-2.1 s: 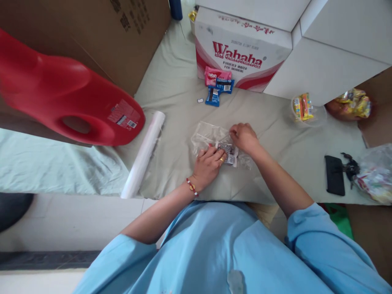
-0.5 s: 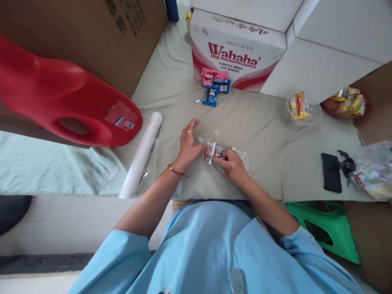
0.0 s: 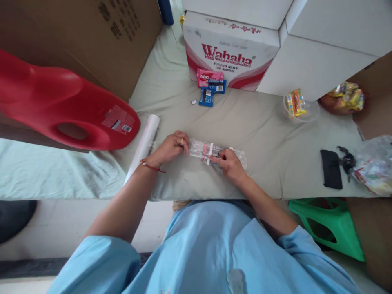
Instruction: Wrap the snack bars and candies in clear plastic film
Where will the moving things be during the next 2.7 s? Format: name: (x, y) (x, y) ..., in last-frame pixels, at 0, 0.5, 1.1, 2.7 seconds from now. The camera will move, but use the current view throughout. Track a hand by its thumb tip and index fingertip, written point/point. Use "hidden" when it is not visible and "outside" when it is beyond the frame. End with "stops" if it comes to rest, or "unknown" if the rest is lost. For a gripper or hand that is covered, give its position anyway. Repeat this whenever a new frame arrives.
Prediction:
clear plastic film sheet: (216, 153) (217, 154) (225, 152) (211, 148)
left hand: (184, 150)/(187, 154) (199, 152)/(194, 150) (217, 161)/(225, 157) (192, 170)/(198, 169)
right hand: (220, 162)/(209, 159) (221, 164)/(208, 159) (228, 169)/(219, 166) (202, 161)/(207, 151)

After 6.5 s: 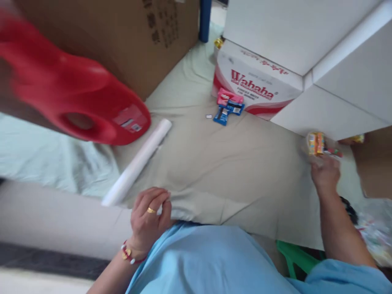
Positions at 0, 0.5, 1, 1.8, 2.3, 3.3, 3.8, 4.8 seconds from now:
roll of plastic film: (137, 163) (149, 153) (200, 160) (206, 176) (210, 174) (202, 177) (192, 174) (183, 164)
clear plastic film sheet: hidden hidden hidden (225, 173) (240, 176) (255, 181) (244, 185) (230, 176)
left hand: (164, 197)/(169, 196) (144, 169)/(138, 169) (195, 187)/(183, 181) (204, 186)/(211, 188) (207, 185)/(214, 183) (208, 180)/(202, 180) (198, 175)/(193, 174) (190, 162)/(183, 159)
right hand: (313, 162)/(315, 161) (281, 188)/(279, 184) (244, 171)/(230, 167) (234, 162)/(229, 167) (269, 173)/(262, 172) (312, 172)/(300, 172) (295, 170)/(289, 175) (272, 166)/(268, 170)

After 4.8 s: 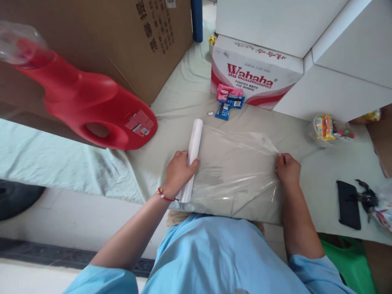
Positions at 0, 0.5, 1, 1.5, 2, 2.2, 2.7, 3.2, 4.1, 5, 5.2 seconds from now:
roll of plastic film: (191, 160) (190, 151) (193, 158) stops
pink wafer packet: (228, 92) (228, 92) (228, 92) (228, 92) (228, 92) (228, 92) (228, 92) (228, 92) (228, 92) (242, 87) (260, 118)
left hand: (197, 157)/(191, 156) (195, 157)/(199, 149) (234, 182)/(235, 169) (224, 178)/(226, 164) (224, 178)/(225, 164) (225, 178)/(225, 164) (221, 174)/(220, 159) (212, 167)/(210, 155) (214, 158)/(217, 147) stops
right hand: (279, 154)/(276, 159) (279, 152)/(278, 158) (267, 137)/(272, 142) (274, 135)/(277, 135) (280, 138)/(286, 136) (287, 124)/(297, 129) (273, 178)/(277, 174) (275, 182)/(278, 183) (272, 151)/(270, 144) (249, 88)/(251, 91) (261, 121)/(264, 120)

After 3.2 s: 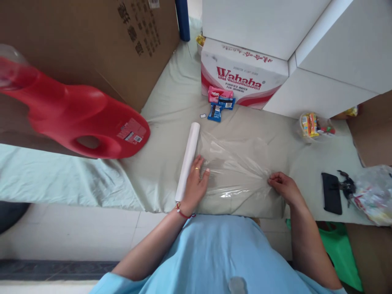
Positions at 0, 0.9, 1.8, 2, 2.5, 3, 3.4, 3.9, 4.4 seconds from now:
roll of plastic film: (187, 163) (187, 163) (187, 163) (187, 163) (187, 163) (187, 163) (187, 162) (166, 162) (170, 171)
pink wafer packet: (220, 95) (220, 95) (232, 90) (250, 119) (243, 159) (248, 160) (251, 158) stops
left hand: (208, 169)/(205, 158) (209, 161)/(212, 150) (210, 161)/(213, 150) (210, 161)/(213, 150) (210, 161)/(213, 150) (211, 160)/(213, 151) (200, 154)/(188, 142) (174, 152)/(167, 156) (182, 156)/(176, 162)
right hand: (267, 179)/(271, 180) (264, 150)/(262, 143) (239, 91)/(241, 93) (252, 123)/(255, 122) (243, 172)/(244, 165) (244, 166)/(245, 153) (208, 159)/(213, 144) stops

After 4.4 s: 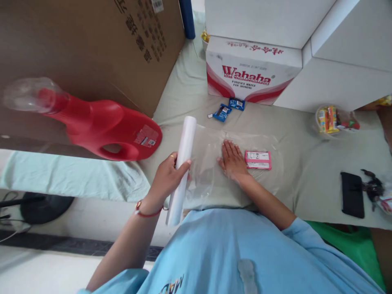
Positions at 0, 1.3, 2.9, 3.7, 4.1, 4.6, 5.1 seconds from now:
roll of plastic film: (181, 171) (172, 165) stops
clear plastic film sheet: (239, 169) (248, 167) (243, 163) stops
left hand: (191, 159)/(186, 163) (229, 143)/(233, 135) (235, 183)/(228, 188) (232, 163)/(235, 158) (226, 167)/(229, 155) stops
right hand: (219, 158)/(222, 145) (228, 160)/(225, 150) (228, 165)/(226, 163) unknown

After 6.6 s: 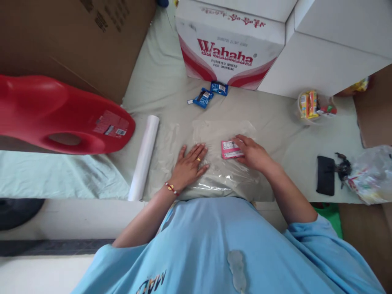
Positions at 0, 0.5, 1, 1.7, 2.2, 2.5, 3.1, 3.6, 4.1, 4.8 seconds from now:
clear plastic film sheet: (224, 158) (224, 158) (222, 158) (223, 147) (221, 143) (221, 142) (216, 140) (224, 151) (225, 151) (234, 152)
pink wafer packet: (233, 149) (232, 147) (224, 152) stops
left hand: (207, 165)/(209, 148) (207, 166)/(207, 148) (199, 179)/(203, 161) (193, 149)/(193, 152) (191, 137)/(191, 134) (197, 147)/(203, 141) (220, 156)/(225, 151) (211, 161)/(215, 160) (200, 149)/(199, 148) (225, 164)/(228, 152)
right hand: (239, 157)/(233, 140) (236, 157)/(234, 139) (247, 180)/(247, 171) (256, 151)/(254, 152) (241, 140)/(235, 137) (224, 149)/(218, 144) (222, 130)/(221, 125) (226, 158)/(216, 155) (227, 168)/(218, 160) (247, 153)/(249, 146)

